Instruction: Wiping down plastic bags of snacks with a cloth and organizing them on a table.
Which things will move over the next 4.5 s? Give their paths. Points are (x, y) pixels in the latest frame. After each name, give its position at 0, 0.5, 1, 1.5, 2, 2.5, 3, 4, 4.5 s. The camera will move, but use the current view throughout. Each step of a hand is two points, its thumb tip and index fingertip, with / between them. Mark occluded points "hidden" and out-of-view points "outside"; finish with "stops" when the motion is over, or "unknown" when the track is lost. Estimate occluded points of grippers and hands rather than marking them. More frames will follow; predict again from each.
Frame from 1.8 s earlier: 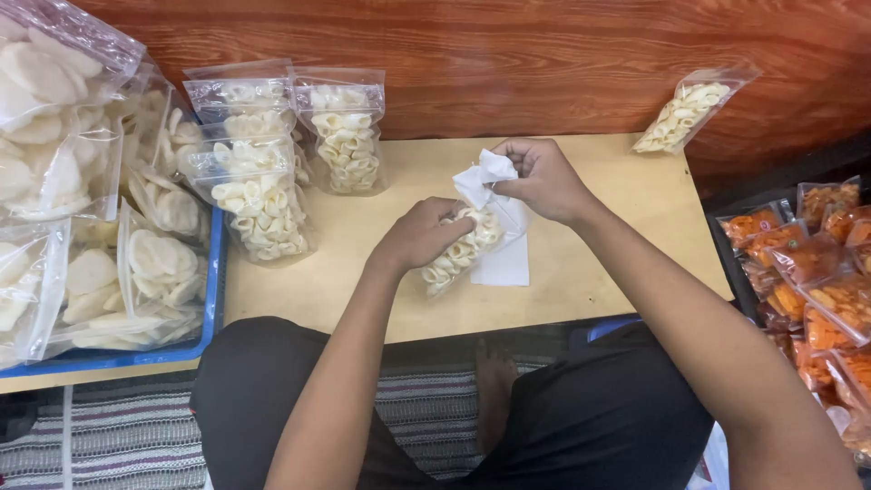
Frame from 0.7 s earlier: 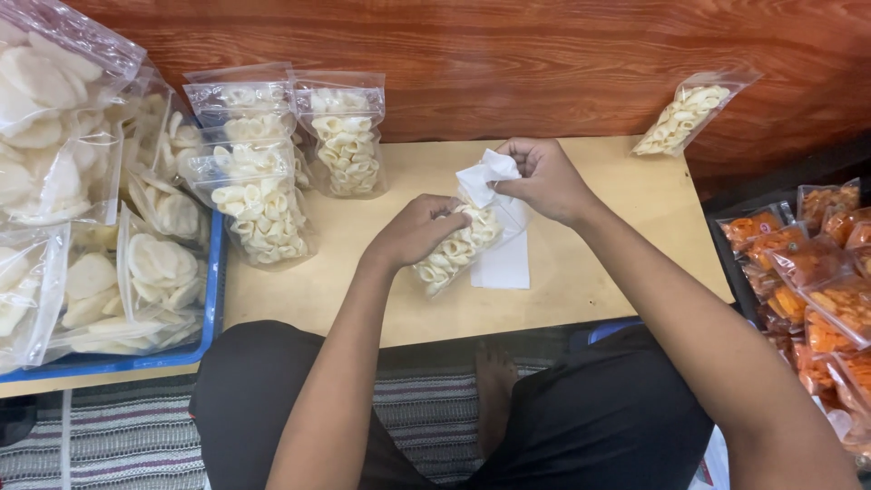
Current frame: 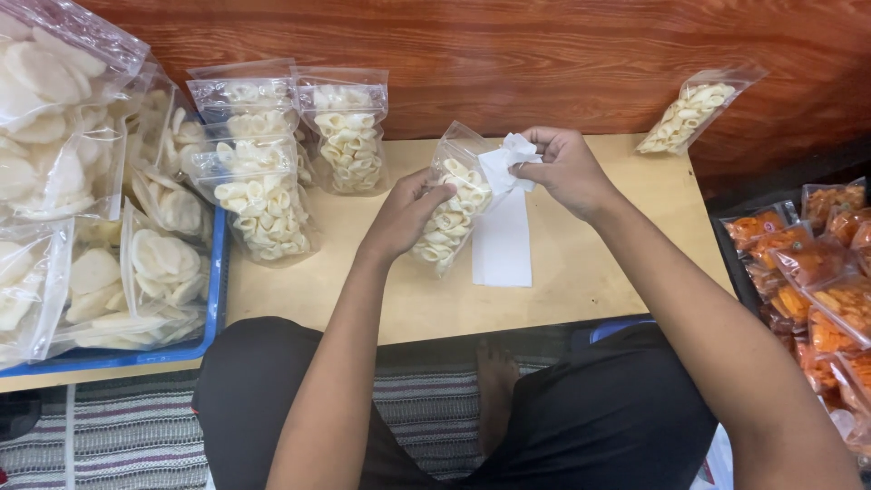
clear bag of ring snacks: (453, 207) (464, 173) (449, 195) (451, 201) (425, 168) (436, 174) (448, 217) (416, 181) (446, 187)
crumpled white tissue: (506, 163) (519, 133) (486, 141) (490, 149) (412, 219) (426, 252) (460, 166) hidden hidden
left hand: (450, 191)/(454, 192) (482, 214)/(447, 130) (448, 211)/(455, 151) (446, 221)/(474, 173) (387, 182)/(402, 186) (406, 171)/(454, 147) (424, 199)/(446, 185) (388, 169)/(426, 132) (418, 172)/(422, 146)
right hand: (515, 172)/(506, 150) (519, 144)/(516, 124) (487, 165)/(484, 141) (491, 164)/(489, 147) (435, 234)/(420, 227) (445, 252)/(437, 261) (477, 181)/(459, 173) (454, 246)/(439, 219) (489, 172)/(468, 166)

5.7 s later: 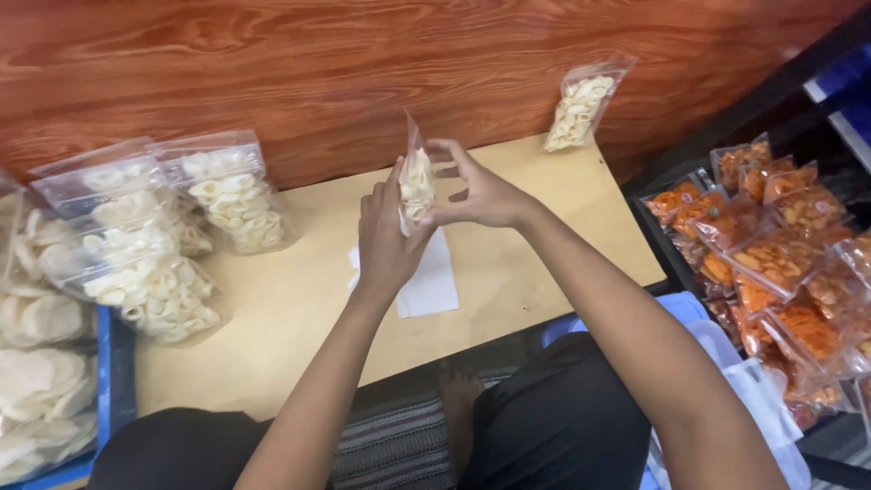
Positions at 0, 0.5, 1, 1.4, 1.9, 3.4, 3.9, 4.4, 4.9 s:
clear bag of ring snacks: (415, 180) (505, 122) (520, 118) (519, 116) (519, 119) (503, 121) stops
clear bag of ring snacks: (147, 289) (147, 289) (147, 289) (147, 289) (147, 289) (147, 289) (176, 282) (185, 284) (209, 263)
left hand: (439, 218)/(400, 159) (487, 171)/(479, 148) (506, 150)/(490, 129) (504, 162)/(480, 138) (502, 173)/(479, 142) (131, 244)/(135, 229) (145, 232)/(139, 230) (138, 226)/(138, 210) (160, 208)/(125, 197)
right hand: (421, 224)/(427, 145) (469, 153)/(520, 115) (500, 149)/(534, 127) (501, 149)/(535, 128) (498, 157)/(536, 137) (190, 269)/(209, 233) (187, 290)/(201, 252) (216, 285)/(227, 266) (245, 262)/(254, 250)

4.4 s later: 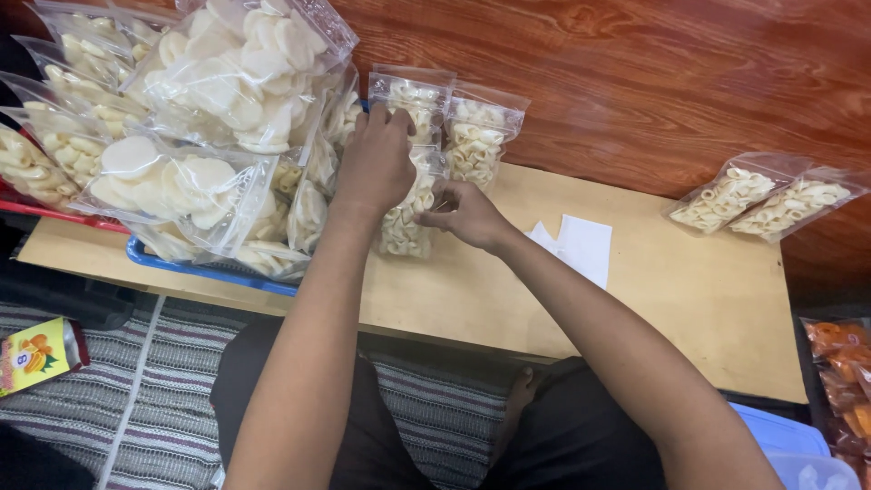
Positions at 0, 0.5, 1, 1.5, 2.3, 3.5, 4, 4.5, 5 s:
crumpled white tissue: (542, 238) (542, 238) (542, 238) (542, 238) (589, 191) (576, 176) (545, 175) (536, 183) (580, 190)
clear bag of ring snacks: (410, 211) (435, 203) (493, 189) (515, 182) (522, 203) (537, 233) (529, 252) (529, 247) (539, 229)
left hand: (401, 150)/(407, 139) (424, 144)/(400, 124) (494, 136)/(474, 132) (525, 193)/(511, 162) (527, 193)/(519, 179) (539, 245)/(563, 202) (526, 221)/(533, 203) (507, 155)/(525, 171) (560, 195)/(564, 197)
right hand: (417, 222)/(429, 211) (449, 215)/(456, 208) (504, 202)/(505, 192) (575, 178)/(552, 188) (586, 201)/(585, 186) (570, 190)/(566, 181) (549, 189)/(537, 177) (540, 199)/(529, 189) (577, 195)/(573, 192)

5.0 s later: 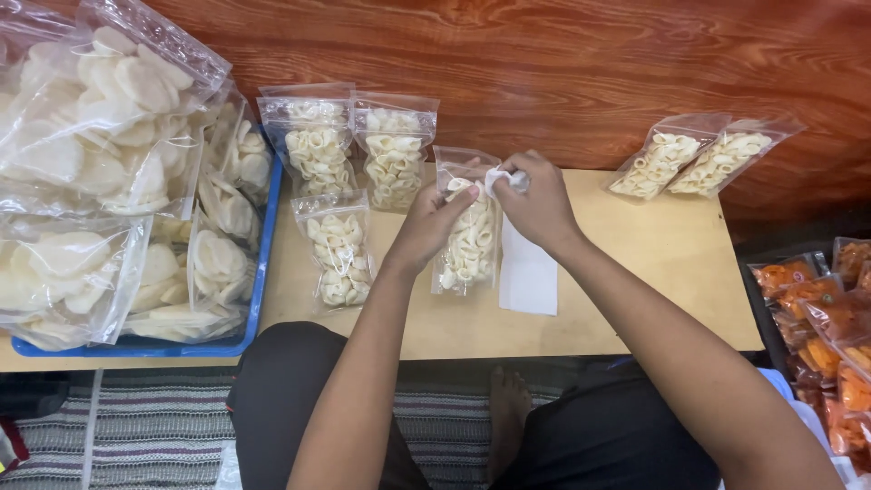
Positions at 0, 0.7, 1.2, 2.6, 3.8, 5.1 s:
crumpled white tissue: (502, 180) (471, 171) (473, 171) (455, 208) (455, 186) (434, 206)
clear bag of ring snacks: (467, 229) (464, 231) (461, 231) (459, 242) (436, 187) (446, 199)
left hand: (482, 190)/(488, 189) (469, 192)/(481, 194) (451, 175)/(465, 207) (417, 161)/(443, 174) (414, 165)/(436, 169) (397, 169)/(429, 164)
right hand: (502, 185)/(498, 182) (485, 183)/(473, 178) (481, 187)/(470, 181) (456, 222)/(445, 217) (444, 234)/(454, 174) (451, 241)/(427, 216)

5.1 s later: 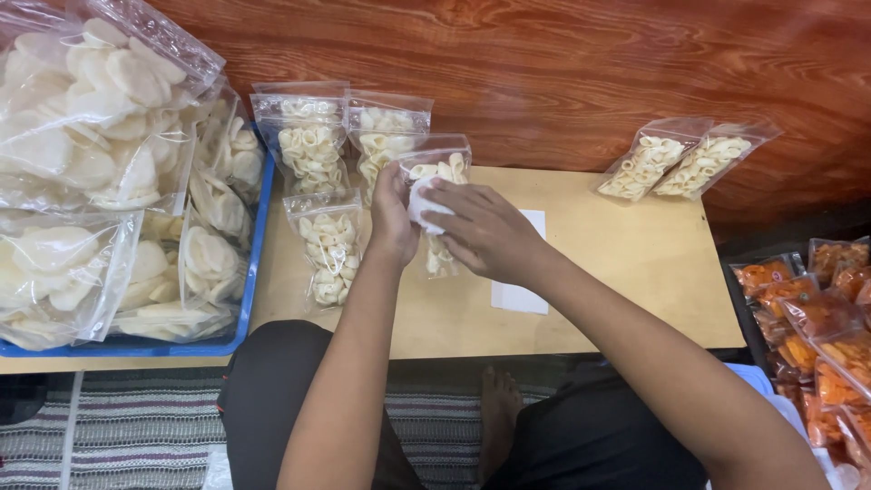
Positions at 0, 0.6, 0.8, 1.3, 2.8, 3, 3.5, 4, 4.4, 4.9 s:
crumpled white tissue: (427, 203) (452, 161) (468, 154) (453, 162) (437, 212) (452, 235) (465, 234) (467, 196) (470, 170) (477, 154)
clear bag of ring snacks: (438, 197) (442, 210) (451, 219) (437, 199) (434, 181) (436, 182) (444, 193) (445, 205) stops
left hand: (389, 167)/(421, 162) (396, 150)/(429, 153) (418, 144)/(442, 161) (414, 165)/(412, 151) (406, 157)/(411, 144) (407, 156)/(412, 141) (415, 166)/(422, 149) (419, 173)/(429, 159) stops
right hand: (443, 238)/(419, 213) (450, 206)/(438, 160) (469, 190)/(456, 154) (461, 199)/(444, 168) (452, 237)/(429, 232) (459, 246)/(451, 252) (468, 235)/(468, 240) (474, 202)/(468, 204) (483, 188)/(470, 182) (489, 182)/(467, 164)

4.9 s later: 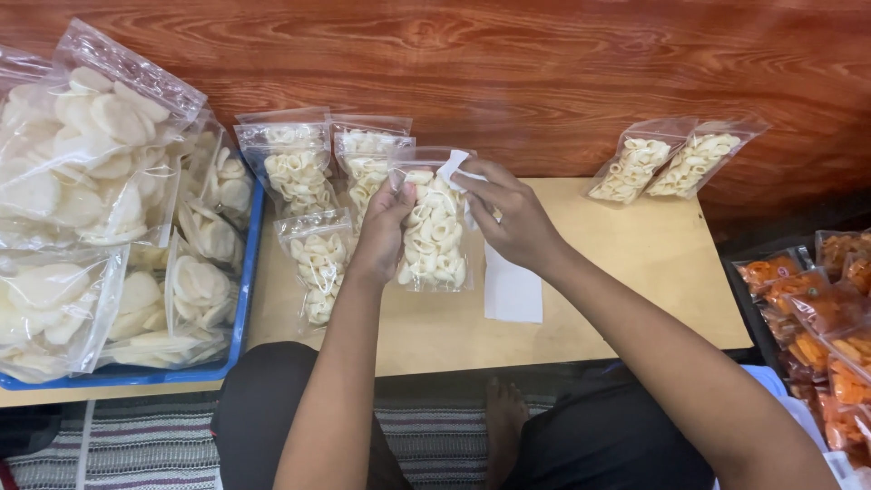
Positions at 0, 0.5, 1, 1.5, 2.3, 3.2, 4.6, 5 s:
crumpled white tissue: (457, 170) (481, 154) (485, 164) (466, 179) (439, 201) (437, 212) (449, 228) (441, 216)
clear bag of ring snacks: (434, 225) (438, 218) (450, 205) (444, 234) (447, 257) (442, 267) (438, 268) (447, 266)
left hand: (406, 190)/(416, 176) (403, 188)/(413, 170) (438, 181)/(410, 143) (450, 231)/(441, 152) (455, 249)/(463, 208) (455, 263)/(467, 223) (442, 182)/(460, 192) (427, 196)/(444, 201)
right hand: (472, 197)/(448, 180) (481, 174)/(473, 142) (471, 178)/(484, 137) (475, 189)/(457, 172) (442, 205)/(435, 201) (441, 216)/(435, 211) (445, 229)/(436, 224) (446, 225)/(436, 219)

